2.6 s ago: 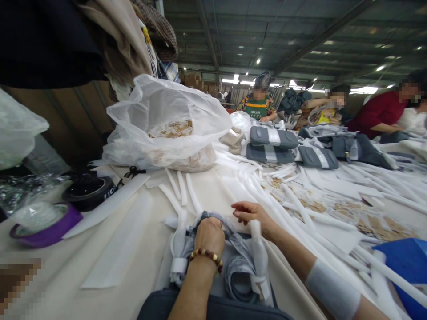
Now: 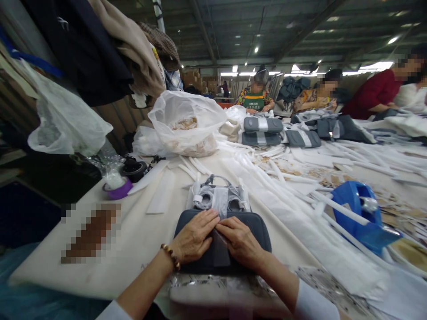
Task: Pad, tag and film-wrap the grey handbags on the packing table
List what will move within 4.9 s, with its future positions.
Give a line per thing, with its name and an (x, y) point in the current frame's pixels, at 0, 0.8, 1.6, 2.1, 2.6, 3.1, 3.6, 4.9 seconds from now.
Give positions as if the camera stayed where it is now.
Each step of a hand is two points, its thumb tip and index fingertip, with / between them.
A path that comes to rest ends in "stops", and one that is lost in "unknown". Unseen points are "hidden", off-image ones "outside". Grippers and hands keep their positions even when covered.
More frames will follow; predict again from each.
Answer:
grey handbag: (223, 233) (224, 234) (228, 226) (227, 227) (229, 227) (229, 227) (229, 226) (227, 229)
translucent film strip: (221, 218) (216, 240) (224, 224) (224, 224) (230, 245) (232, 246) (230, 248) (228, 227)
left hand: (209, 239)/(221, 222) (211, 273)/(222, 224) (227, 265)/(226, 216) (212, 237)/(219, 208) (215, 232)/(227, 217) (231, 248)/(229, 221) (235, 259)/(229, 220) (216, 251)/(230, 217)
right hand: (224, 236)/(215, 231) (207, 315)/(205, 312) (237, 229)/(224, 222) (231, 237)/(224, 238) (236, 257)/(229, 264) (261, 311)/(245, 292) outside (229, 226)/(231, 235)

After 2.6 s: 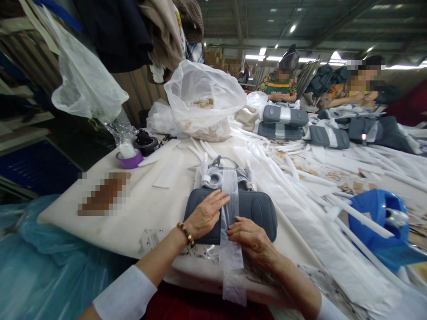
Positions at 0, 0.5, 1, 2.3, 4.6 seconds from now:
grey handbag: (232, 211) (232, 210) (232, 210) (230, 212) (218, 207)
translucent film strip: (230, 227) (232, 228) (230, 229) (231, 210) (227, 205)
left hand: (217, 212)/(231, 200) (231, 230)/(232, 205) (233, 240)/(233, 204) (215, 230)/(234, 201) (224, 231)/(234, 225)
right hand: (235, 238)/(227, 243) (252, 290)/(239, 271) (229, 299)/(217, 294) (233, 209)/(233, 218) (422, 288)/(424, 301)

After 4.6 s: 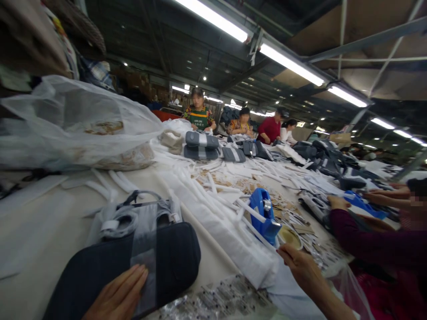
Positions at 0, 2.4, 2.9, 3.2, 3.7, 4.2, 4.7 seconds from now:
grey handbag: (130, 262) hidden hidden (142, 262) (160, 261) (163, 262) (158, 256)
translucent film strip: (143, 253) hidden hidden (148, 256) (153, 255) (156, 262) (150, 247)
piece of clear tape: hidden (285, 227) (285, 240) (243, 248) (143, 266) (145, 254) hidden
right hand: (281, 250)/(284, 259) (287, 224)/(283, 229) (288, 243)/(289, 251) (264, 274)/(264, 284) (147, 254)/(150, 254) (145, 244)/(146, 227) (151, 304)/(131, 302)

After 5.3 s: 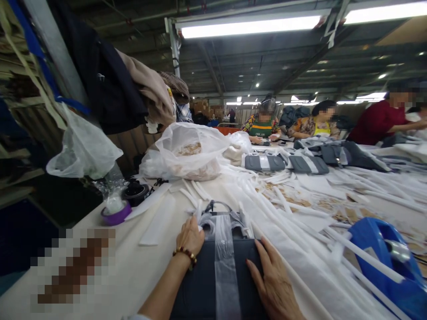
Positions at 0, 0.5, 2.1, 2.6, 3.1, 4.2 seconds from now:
grey handbag: (223, 268) (226, 270) (218, 226) (218, 226) (228, 247) (221, 272)
translucent film strip: (225, 262) (225, 262) hidden hidden (237, 234) (229, 265)
brown hang tag with string: hidden hidden (303, 203) (308, 186) (333, 220) outside
right hand: (252, 259)/(255, 242) (244, 223)/(243, 219) (303, 199)/(305, 198) (312, 181)/(309, 183) (320, 194)/(315, 195) (285, 280)/(283, 282)

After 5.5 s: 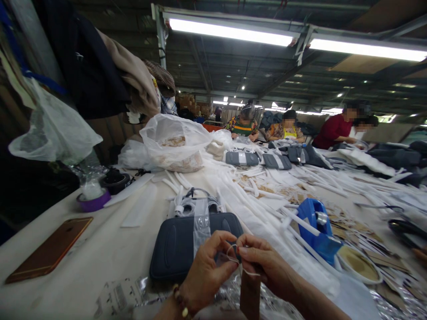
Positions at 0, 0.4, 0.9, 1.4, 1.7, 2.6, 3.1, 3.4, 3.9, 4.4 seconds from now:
brown hang tag with string: (250, 293) (251, 296) (235, 278) (240, 287) (222, 267) (229, 280) (222, 285) (219, 277) (232, 280) (236, 273)
white hang tag: hidden hidden hidden hidden (209, 292) (211, 265) (212, 267) (211, 260) (215, 261) (227, 268)
left hand: (236, 264)/(238, 247) (233, 260)/(242, 257) (227, 266)/(229, 272) (230, 275)/(233, 280) (236, 246)/(226, 260) (232, 234)/(225, 249) (236, 235)/(228, 248) (232, 232)/(224, 247) (236, 238)/(228, 251) (237, 233)/(229, 247)
right hand: (238, 249)/(239, 254) (240, 251)/(241, 258) (235, 257)/(238, 263) (235, 263)/(237, 270) (236, 269)/(228, 263) (228, 284)/(219, 260) (219, 292)/(210, 288) (217, 284)/(207, 290) (230, 284)/(223, 259) (231, 276)/(230, 278)

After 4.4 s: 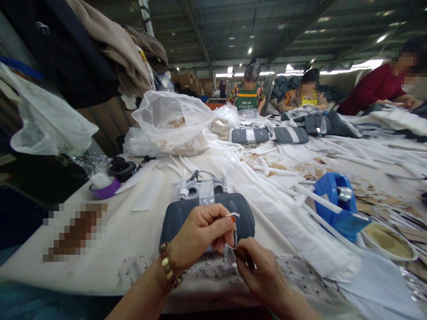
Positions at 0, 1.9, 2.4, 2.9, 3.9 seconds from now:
grey handbag: (207, 213) (216, 213) (215, 215) (214, 217) (212, 220)
left hand: (239, 218)/(231, 232) (209, 175)/(210, 174) unknown
right hand: (238, 256)/(236, 259) (210, 170)/(208, 176) (210, 175)/(207, 171) (207, 174)/(206, 172) (207, 179)/(209, 169)

